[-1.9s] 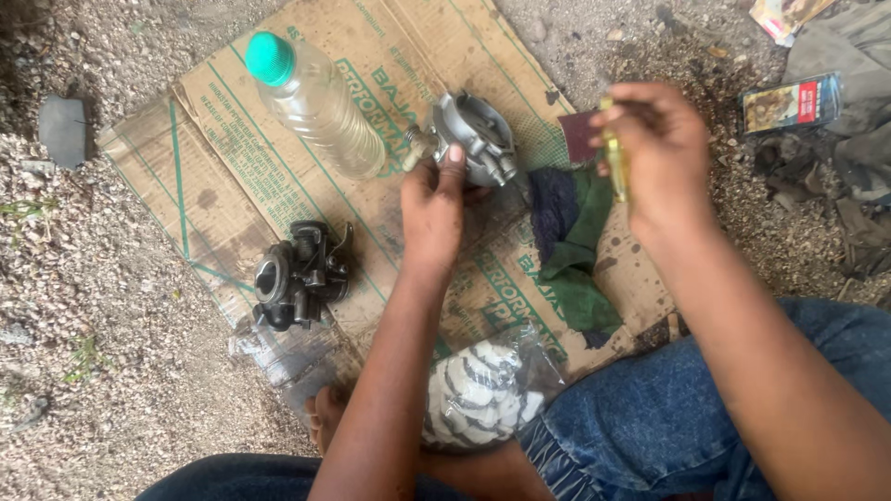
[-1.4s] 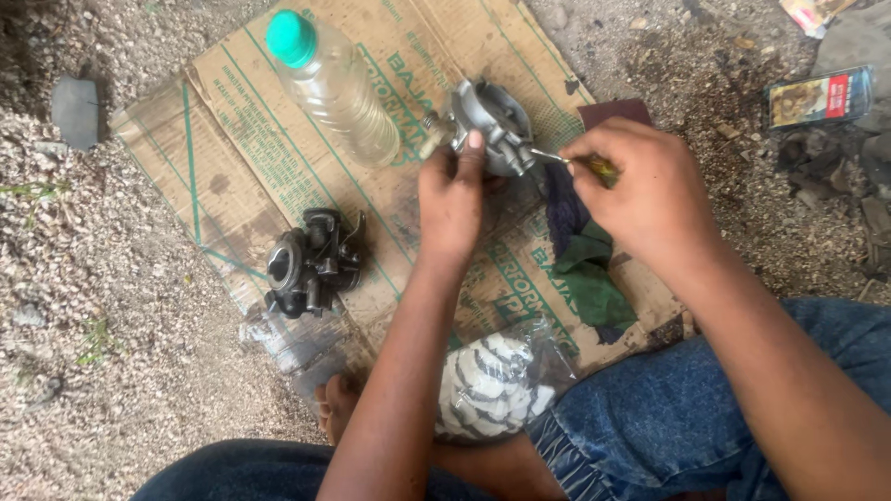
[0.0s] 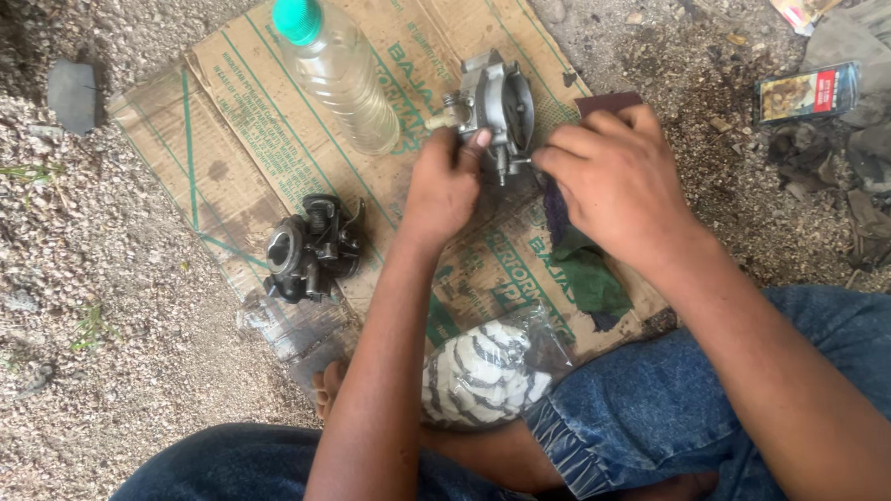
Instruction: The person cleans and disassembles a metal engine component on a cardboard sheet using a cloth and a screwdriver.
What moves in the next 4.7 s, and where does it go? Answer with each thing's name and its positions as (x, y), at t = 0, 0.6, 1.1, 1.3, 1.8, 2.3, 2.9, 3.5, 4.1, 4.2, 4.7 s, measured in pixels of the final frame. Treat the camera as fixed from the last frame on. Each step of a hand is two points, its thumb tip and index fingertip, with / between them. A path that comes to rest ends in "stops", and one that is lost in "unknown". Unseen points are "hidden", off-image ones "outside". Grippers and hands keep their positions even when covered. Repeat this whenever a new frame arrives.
round silver metal engine component: (494, 111) (494, 109) (484, 116) (478, 104) (474, 100) (477, 109) (472, 115) (471, 143) stops
small yellow-handled screwdriver: (551, 161) (546, 162) (566, 154) (572, 148) (552, 160) (559, 152) (604, 128) (566, 163) (560, 169) (558, 170) (543, 187)
left hand: (484, 132)/(466, 148) (483, 132)/(466, 145) (467, 121)/(475, 134) (449, 119)/(469, 124) (441, 117)/(471, 118) (461, 125)/(473, 122) (449, 126)/(428, 128) (444, 136)/(432, 142) (433, 135)/(438, 134) (431, 136)/(434, 133) (432, 135)/(425, 131)
right hand: (559, 174)/(543, 159) (559, 182)/(540, 160) (561, 160)/(552, 146) (567, 153)/(560, 139) (540, 162)/(545, 151) (550, 159)/(559, 154) (589, 122)/(590, 113) (556, 167)/(549, 152) (547, 172)/(538, 162) (546, 172)/(536, 161) (536, 188)/(525, 180)

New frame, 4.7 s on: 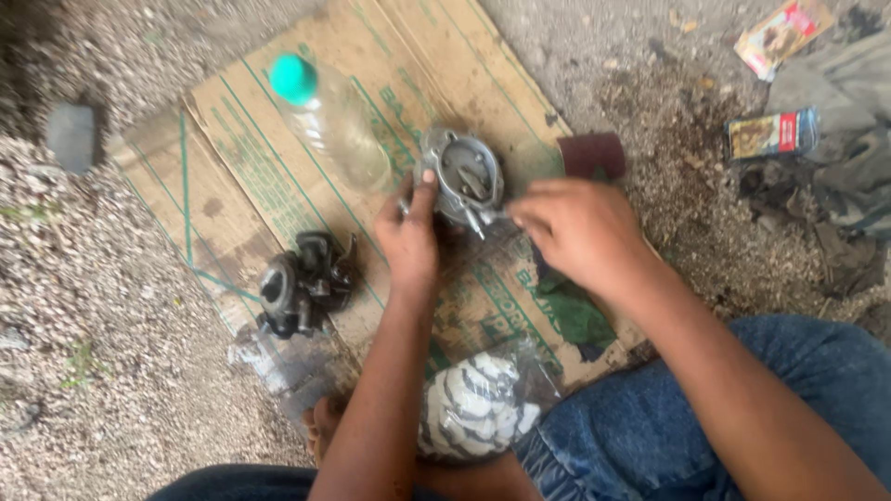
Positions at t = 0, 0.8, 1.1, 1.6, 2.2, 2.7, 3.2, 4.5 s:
small yellow-handled screwdriver: (529, 218) (512, 209) (512, 218) (508, 219) (504, 214) (496, 211) (513, 219) (499, 212)
right hand: (522, 220)/(512, 212) (515, 224)/(506, 206) (512, 225)/(512, 216) (515, 229)/(512, 218) (508, 226)/(504, 214) (495, 225)/(488, 210) (500, 222)/(498, 212) (500, 224)/(504, 217)

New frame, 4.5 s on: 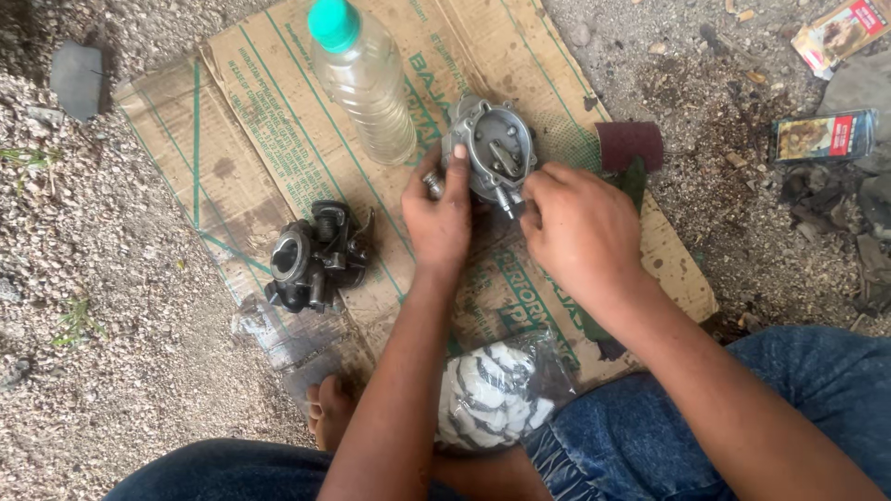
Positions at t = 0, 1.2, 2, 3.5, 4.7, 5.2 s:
round silver metal engine component: (493, 147) (492, 147) (493, 148) (506, 138) stops
small yellow-handled screwdriver: (532, 202) (532, 207) (537, 207) (603, 189) (577, 172) (576, 172)
left hand: (459, 151)/(442, 142) (458, 151)/(443, 146) (460, 151)/(445, 144) (491, 157)/(506, 193) stops
right hand: (531, 214)/(537, 207) (530, 218)/(534, 201) (528, 213)/(536, 203) (591, 195)/(585, 168) (580, 183)/(570, 167) (582, 186)/(570, 168)

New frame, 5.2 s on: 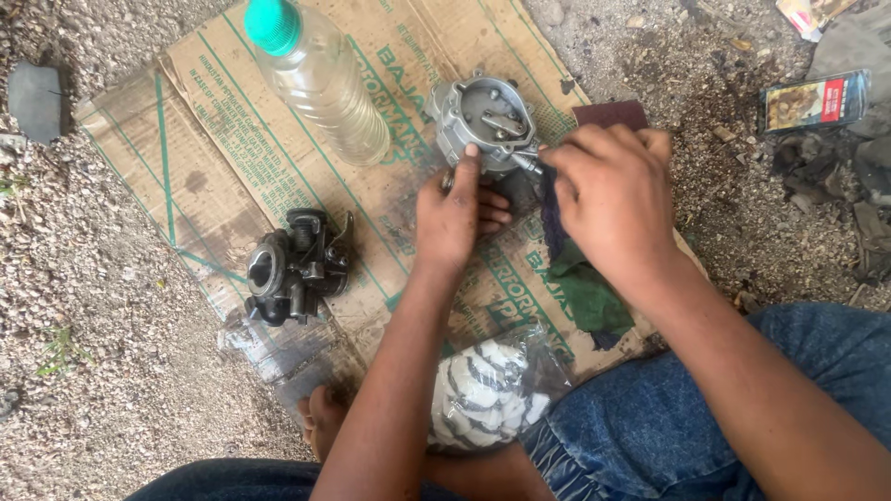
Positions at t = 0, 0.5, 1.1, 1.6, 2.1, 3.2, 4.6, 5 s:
round silver metal engine component: (483, 122) (483, 125) (483, 124) (484, 122) (486, 123) (484, 123) (484, 143) (485, 148)
small yellow-handled screwdriver: (554, 160) (560, 161) (566, 177) (555, 182) (551, 180) (580, 168) (564, 181) (564, 185)
left hand: (469, 146)/(487, 185) (469, 145)/(487, 185) (469, 147)/(485, 184) (468, 147)/(484, 183) (472, 145)/(485, 181) (471, 152)/(466, 149) (447, 155)/(453, 173) (450, 158)/(458, 168)
right hand: (561, 173)/(547, 156) (568, 174)/(554, 157) (566, 187)/(564, 169) (553, 189)/(550, 169) (554, 194)/(555, 174) (579, 178)/(572, 160) (561, 192)/(545, 175) (563, 196)/(549, 182)

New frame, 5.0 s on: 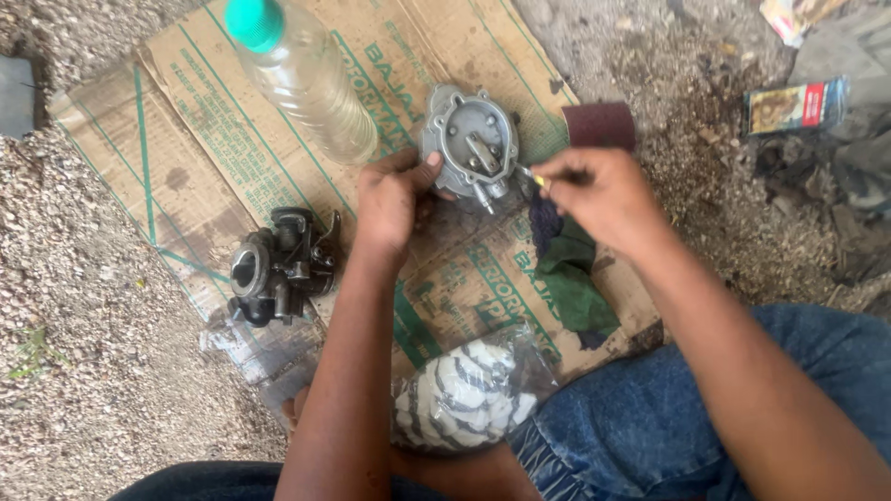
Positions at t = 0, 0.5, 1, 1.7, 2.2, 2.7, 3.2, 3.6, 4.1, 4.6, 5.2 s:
small yellow-handled screwdriver: (550, 181) (597, 148) (568, 150) (553, 162) (553, 150) (519, 202) (521, 206) (516, 196) (507, 214) (512, 223) (519, 219)
left hand: (435, 155)/(444, 165) (433, 153)/(427, 142) (496, 190)/(423, 92) (480, 201)/(438, 87) (480, 200)/(441, 91) (489, 202)/(436, 87) (485, 203)/(432, 88) (484, 196)/(417, 102) stops
right hand: (549, 192)/(536, 178) (581, 160)/(574, 144) (561, 163)/(550, 145) (544, 175)/(522, 155) (548, 175)/(529, 151) (530, 203)/(516, 187) (527, 203)/(516, 193) (522, 201)/(515, 189) (525, 202)/(515, 189) (528, 205)/(520, 191) (525, 202)/(521, 193)

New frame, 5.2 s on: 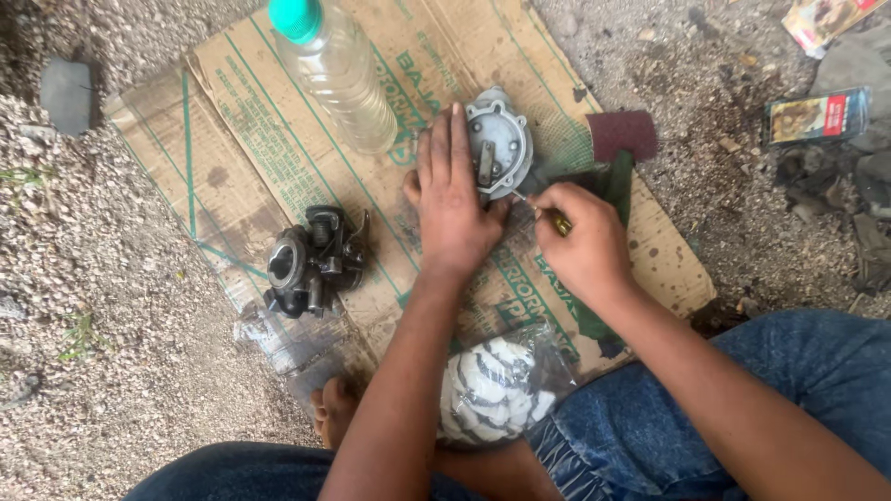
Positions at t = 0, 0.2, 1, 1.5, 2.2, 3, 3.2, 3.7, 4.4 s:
round silver metal engine component: (491, 146) (492, 143) (495, 144) (493, 143) (494, 148) (489, 144) (495, 135) (515, 152) (514, 161)
small yellow-handled screwdriver: (550, 216) (554, 213) (560, 209) (574, 230) stops
maroon sandpaper piece: (622, 136) (622, 136) (622, 136) (627, 131) (619, 133) (628, 139) (630, 135) (648, 124) (643, 115)
left hand: (508, 198)/(452, 107) (513, 200)/(453, 108) (508, 196)/(455, 99) (514, 201)/(452, 102) (510, 208)/(486, 111) (525, 181)/(447, 102) (523, 189)/(461, 96) (551, 210)/(516, 99) (512, 183)/(504, 108)
right hand: (546, 207)/(543, 199) (548, 205)/(545, 195) (553, 219)/(539, 205) (623, 162)/(636, 120) (623, 126)/(614, 104) (627, 116)/(625, 106) (642, 112)/(632, 95) (637, 102)/(639, 91) (612, 128)/(620, 106)

